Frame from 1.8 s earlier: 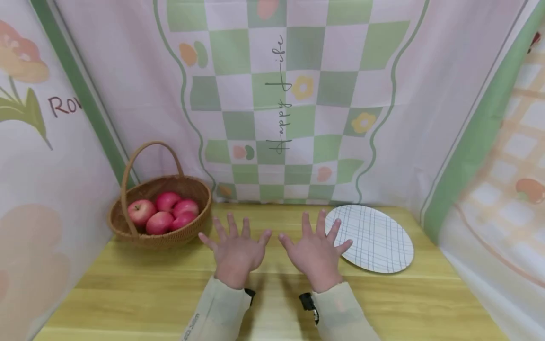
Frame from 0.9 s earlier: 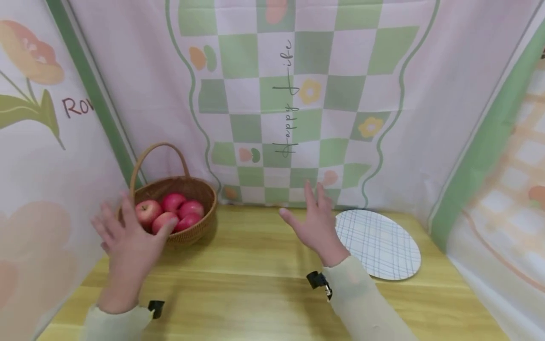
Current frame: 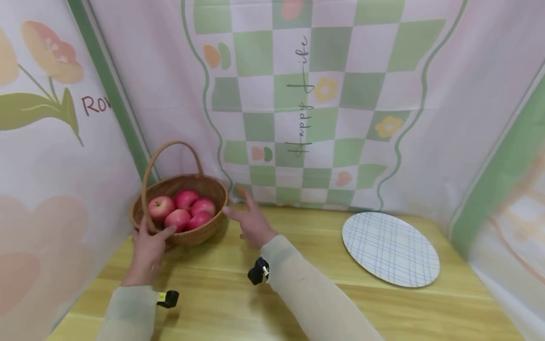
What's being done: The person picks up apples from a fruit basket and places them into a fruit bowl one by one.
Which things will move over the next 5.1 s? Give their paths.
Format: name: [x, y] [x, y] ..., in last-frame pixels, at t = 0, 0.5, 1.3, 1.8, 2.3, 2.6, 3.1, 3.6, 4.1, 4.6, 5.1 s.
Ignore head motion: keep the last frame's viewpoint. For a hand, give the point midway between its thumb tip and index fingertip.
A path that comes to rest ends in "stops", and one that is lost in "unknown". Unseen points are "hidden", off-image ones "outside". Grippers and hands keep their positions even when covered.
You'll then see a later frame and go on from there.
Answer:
wicker basket with handle: [180, 211] [194, 216] [226, 226] [242, 237] [249, 238] [249, 238] [256, 238] [259, 238] [255, 238] [251, 239] [249, 238]
red apple: [200, 221] [200, 221] [200, 221] [200, 221] [200, 221] [200, 221] [274, 260] [274, 264] [277, 249] [286, 237] [298, 232]
left hand: [172, 217] [181, 224] [188, 228] [207, 232] [216, 234] [218, 234] [226, 232] [230, 231] [225, 232] [220, 234] [218, 238]
right hand: [245, 196] [244, 202] [278, 220] [296, 227] [287, 220] [271, 241] [280, 258] [282, 266] [285, 248] [294, 229] [310, 224]

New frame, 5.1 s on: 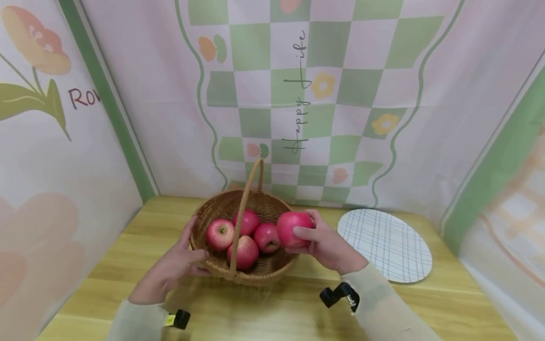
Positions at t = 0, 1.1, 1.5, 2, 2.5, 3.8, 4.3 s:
wicker basket with handle: [244, 236] [246, 236] [247, 236] [246, 235] [246, 235] [259, 237] [260, 238]
red apple: [295, 230] [368, 221] [389, 221] [380, 215] stops
red apple: [267, 238] [267, 238] [267, 238] [267, 238] [267, 238] [267, 238] [285, 252]
left hand: [213, 235] [211, 236] [212, 235] [211, 235] [211, 235] [227, 230] [229, 230]
right hand: [306, 221] [378, 216] [394, 214] [399, 213] [391, 191] [283, 252] [283, 256]

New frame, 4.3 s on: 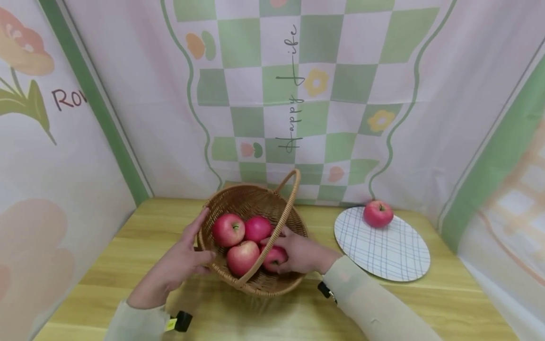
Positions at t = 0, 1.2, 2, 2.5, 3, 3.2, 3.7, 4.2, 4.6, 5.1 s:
red apple: [274, 258] [292, 254] [389, 228] [418, 232] [408, 222] [405, 223] [407, 231] stops
right hand: [278, 257] [300, 249] [400, 221] [427, 223] [425, 221] [418, 220] [420, 227] [424, 228] [420, 225] [313, 239]

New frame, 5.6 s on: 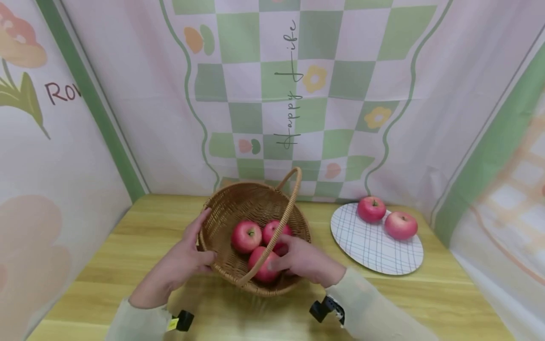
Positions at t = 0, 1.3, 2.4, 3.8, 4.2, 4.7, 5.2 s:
red apple: [265, 264] [263, 274] [352, 216] hidden [353, 221] stops
red apple: [277, 234] [277, 234] [277, 234] [277, 234] [277, 234] [276, 250] [277, 249]
right hand: [277, 255] [269, 270] [365, 208] [324, 203] [282, 239] [282, 250] [284, 248]

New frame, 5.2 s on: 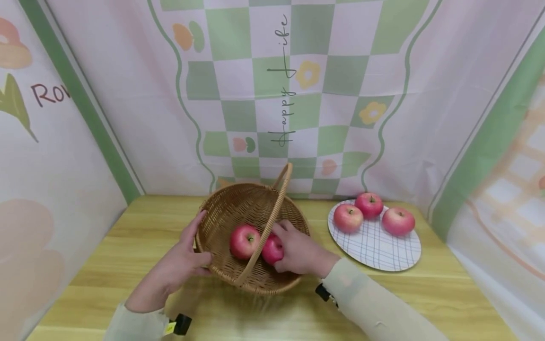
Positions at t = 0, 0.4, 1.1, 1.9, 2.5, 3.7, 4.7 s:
red apple: [272, 248] [274, 241] [284, 230] [319, 220] [388, 237] [415, 246] [415, 246]
red apple: [245, 242] [245, 242] [245, 242] [245, 242] [245, 242] [245, 242] [264, 258]
right hand: [280, 247] [283, 240] [290, 228] [332, 213] [401, 228] [339, 217] [272, 257]

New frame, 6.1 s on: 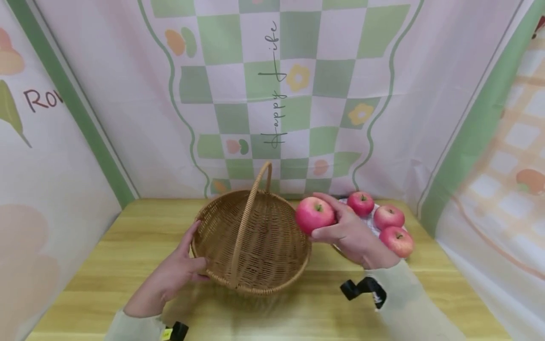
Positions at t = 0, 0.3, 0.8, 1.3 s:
red apple: [315, 217] [357, 218] [360, 238] [361, 243]
right hand: [324, 215] [362, 214] [367, 232] [373, 228]

